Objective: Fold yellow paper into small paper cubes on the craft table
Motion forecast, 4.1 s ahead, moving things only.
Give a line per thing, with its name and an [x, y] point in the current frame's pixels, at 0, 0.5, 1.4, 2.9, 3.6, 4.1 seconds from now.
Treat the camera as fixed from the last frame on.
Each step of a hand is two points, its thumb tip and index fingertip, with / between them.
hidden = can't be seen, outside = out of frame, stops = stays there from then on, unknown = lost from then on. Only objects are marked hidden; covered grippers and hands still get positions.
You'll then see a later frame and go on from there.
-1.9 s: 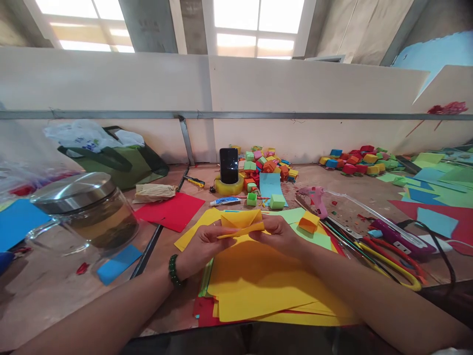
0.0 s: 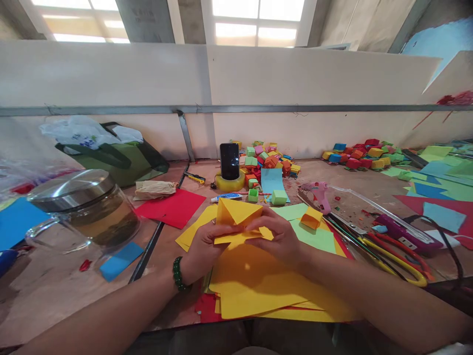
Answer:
left hand: [243, 240]/[245, 233] [239, 237]/[242, 237] [242, 228]/[239, 232] [239, 223]/[236, 228] [241, 228]/[235, 232] [240, 228]/[241, 230]
right hand: [246, 238]/[247, 234] [247, 233]/[249, 233] [245, 232]/[245, 231] [245, 231]/[243, 225] [244, 228]/[243, 225] [244, 231]/[241, 231]

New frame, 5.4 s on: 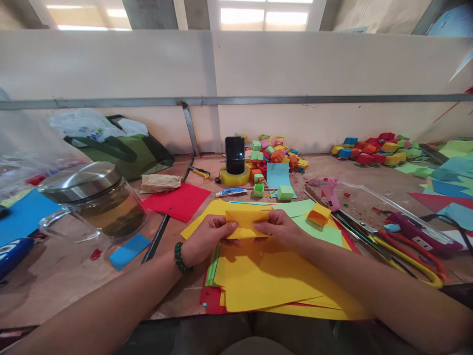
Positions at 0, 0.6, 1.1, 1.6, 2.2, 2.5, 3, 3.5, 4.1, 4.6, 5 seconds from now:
small folded yellow paper: [247, 223] [246, 226] [243, 226] [244, 230] [246, 228] [245, 227] [246, 228] [246, 226] [247, 229] [247, 236] [247, 237]
left hand: [244, 225]/[245, 229] [240, 221]/[241, 230] [233, 217]/[240, 229] [243, 231]/[241, 242] [244, 231]/[239, 236] [243, 228]/[238, 234] [242, 226]/[235, 236] [250, 233]/[242, 237] [249, 234]/[240, 248] [248, 234]/[237, 242] [244, 229]/[234, 245]
right hand: [252, 226]/[246, 224] [253, 232]/[247, 225] [254, 233]/[247, 229] [258, 235]/[251, 238] [253, 222]/[250, 225] [250, 229]/[252, 225] [250, 233]/[254, 227] [249, 232]/[255, 236] [250, 235]/[257, 239] [250, 240]/[260, 245] [251, 235]/[264, 244]

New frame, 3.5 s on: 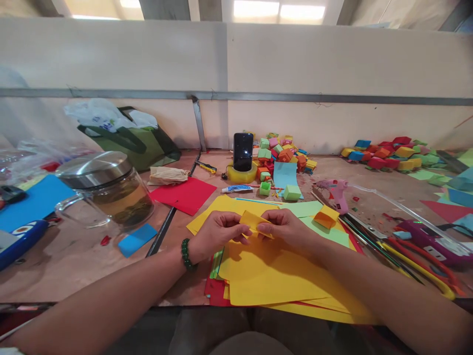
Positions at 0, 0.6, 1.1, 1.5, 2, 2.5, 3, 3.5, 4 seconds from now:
small folded yellow paper: [253, 223] [253, 226] [253, 232] [254, 233] [253, 233] [252, 234] [253, 237] [253, 237] [253, 232]
left hand: [257, 230]/[248, 233] [255, 231]/[246, 243] [254, 231]/[242, 238] [251, 226]/[240, 240] [246, 234]/[236, 242] [255, 236]/[245, 245] [253, 234]/[242, 245] [259, 232]/[248, 246] [261, 234]/[250, 244]
right hand: [256, 228]/[261, 233] [257, 231]/[263, 236] [257, 237]/[266, 242] [258, 232]/[270, 241] [256, 229]/[272, 240] [253, 237]/[262, 245] [252, 242]/[262, 246] [250, 241]/[264, 247] [250, 244]/[261, 244]

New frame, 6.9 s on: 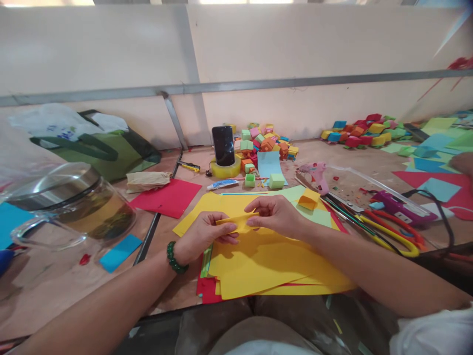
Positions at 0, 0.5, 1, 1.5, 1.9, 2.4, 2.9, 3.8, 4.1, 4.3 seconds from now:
small folded yellow paper: [239, 221] [241, 233] [235, 223] [238, 215] [239, 218] [233, 219] [239, 212] [224, 197] stops
left hand: [244, 226]/[233, 229] [246, 231]/[243, 242] [245, 229]/[234, 232] [239, 222]/[232, 227] [237, 223]/[230, 231] [227, 208]/[217, 221] [235, 197]/[224, 205] [223, 190]/[220, 201] [221, 188]/[221, 199] [226, 191]/[221, 204]
right hand: [244, 224]/[246, 214] [242, 234]/[245, 234] [244, 217]/[252, 224] [246, 217]/[248, 204] [246, 223]/[255, 222] [240, 224]/[256, 228] [240, 203]/[252, 207] [220, 208]/[227, 209] [220, 216]/[225, 210] [217, 216]/[225, 211]

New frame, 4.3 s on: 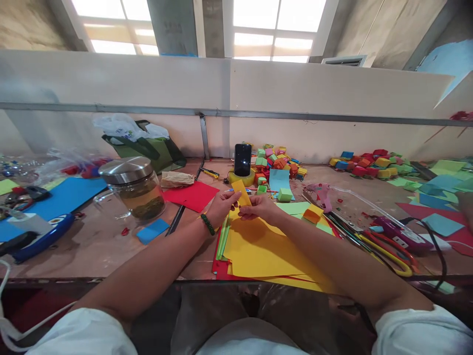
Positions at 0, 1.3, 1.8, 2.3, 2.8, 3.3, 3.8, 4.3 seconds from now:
small folded yellow paper: [242, 195] [252, 217] [256, 196] [248, 215] [246, 211] [246, 211] [250, 205] [248, 207]
left hand: [246, 192]/[239, 203] [261, 212]/[246, 218] [252, 199]/[250, 204] [255, 208]/[247, 216] [257, 219]/[250, 221] [255, 220]/[252, 221] [252, 218]/[245, 221] [253, 215]/[249, 218]
right hand: [236, 210]/[241, 210] [248, 196]/[254, 202] [260, 180]/[263, 187] [252, 198]/[254, 203] [251, 212]/[264, 212] [253, 214]/[264, 213] [258, 208]/[264, 209] [253, 211]/[259, 213]

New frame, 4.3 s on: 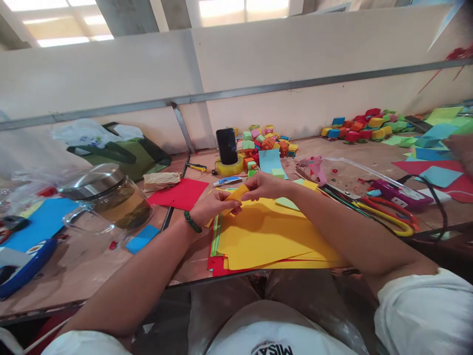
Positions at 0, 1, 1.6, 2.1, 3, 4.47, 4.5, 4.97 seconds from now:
small folded yellow paper: [236, 197] [251, 177] [241, 206] [244, 205] [249, 196] [232, 190] stops
left hand: [242, 205]/[240, 208] [238, 206]/[233, 206] [247, 201]/[248, 213] [245, 208]/[243, 219] [239, 204]/[245, 215] [239, 193]/[226, 180] [238, 193]/[225, 180] [231, 185]/[226, 178]
right hand: [241, 201]/[249, 202] [256, 182]/[256, 183] [247, 208]/[253, 206] [245, 193]/[250, 195] [252, 182]/[257, 184] [240, 191]/[235, 181] stops

